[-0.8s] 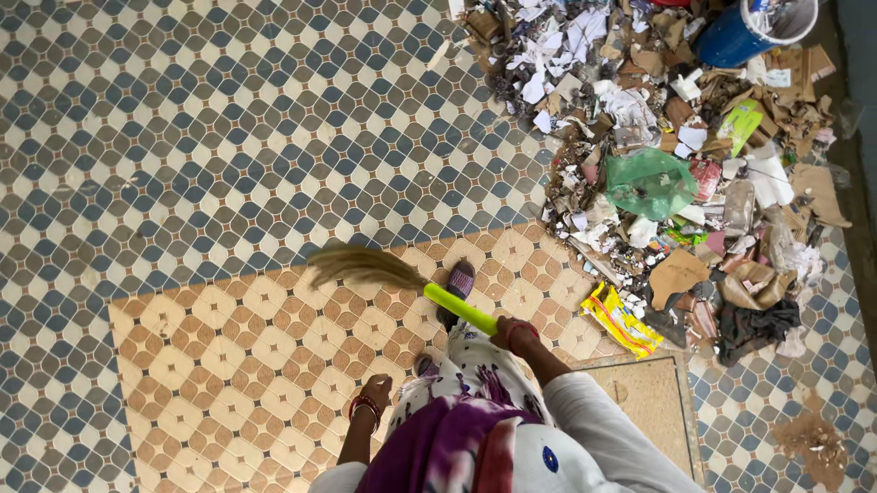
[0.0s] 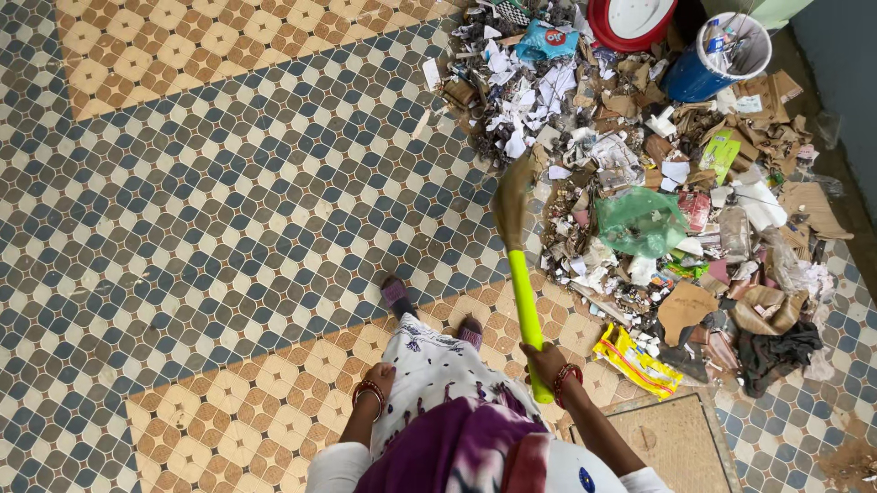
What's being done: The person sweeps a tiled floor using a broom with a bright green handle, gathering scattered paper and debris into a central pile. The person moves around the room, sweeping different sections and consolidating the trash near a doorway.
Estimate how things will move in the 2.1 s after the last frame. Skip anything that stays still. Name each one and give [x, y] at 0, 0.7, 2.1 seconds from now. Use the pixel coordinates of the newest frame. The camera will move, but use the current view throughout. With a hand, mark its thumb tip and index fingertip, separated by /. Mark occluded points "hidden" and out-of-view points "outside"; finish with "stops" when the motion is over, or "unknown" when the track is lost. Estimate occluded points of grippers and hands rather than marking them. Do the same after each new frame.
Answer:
grass broom with bright green handle: [518, 267] [443, 198] [421, 93]
left hand: [401, 361]/[397, 362] [337, 285]/[333, 290] [360, 135]/[359, 140]
right hand: [521, 342]/[527, 355] [450, 255]/[462, 270] [434, 142]/[441, 159]

